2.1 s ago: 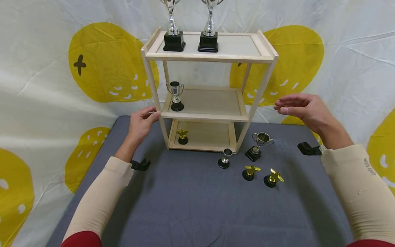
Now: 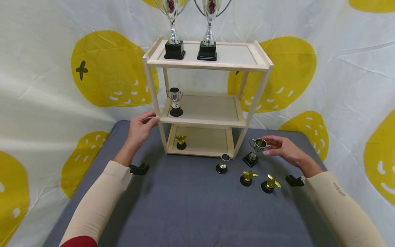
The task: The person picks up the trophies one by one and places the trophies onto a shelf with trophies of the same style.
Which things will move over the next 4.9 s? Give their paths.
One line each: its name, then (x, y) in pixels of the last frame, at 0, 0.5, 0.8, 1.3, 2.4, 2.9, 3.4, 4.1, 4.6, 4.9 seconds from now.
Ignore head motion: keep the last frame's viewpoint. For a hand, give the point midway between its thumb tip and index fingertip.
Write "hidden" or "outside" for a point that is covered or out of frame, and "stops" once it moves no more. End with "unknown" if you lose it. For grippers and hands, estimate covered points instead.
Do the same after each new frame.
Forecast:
medium silver cup trophy with square black base: (256, 152) (256, 152) (255, 152) (256, 152) (266, 141) (269, 137) (273, 134) stops
right hand: (267, 146) (263, 150) (261, 152) (260, 149) (275, 141) (279, 138) (278, 132) (284, 132) stops

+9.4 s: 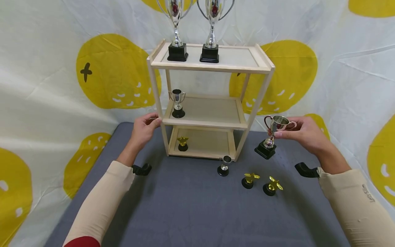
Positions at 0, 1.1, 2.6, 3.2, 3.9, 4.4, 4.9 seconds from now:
medium silver cup trophy with square black base: (272, 135) (270, 135) (268, 132) (268, 130) (267, 126) (267, 124) (266, 120)
right hand: (279, 132) (276, 131) (276, 129) (275, 127) (276, 124) (275, 121) (274, 117)

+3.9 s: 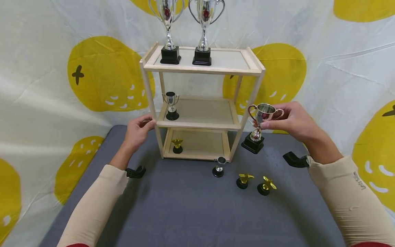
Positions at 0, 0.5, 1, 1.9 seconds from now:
medium silver cup trophy with square black base: (259, 127) (259, 125) (258, 121) (257, 116)
right hand: (268, 125) (267, 121) (266, 118) (264, 113)

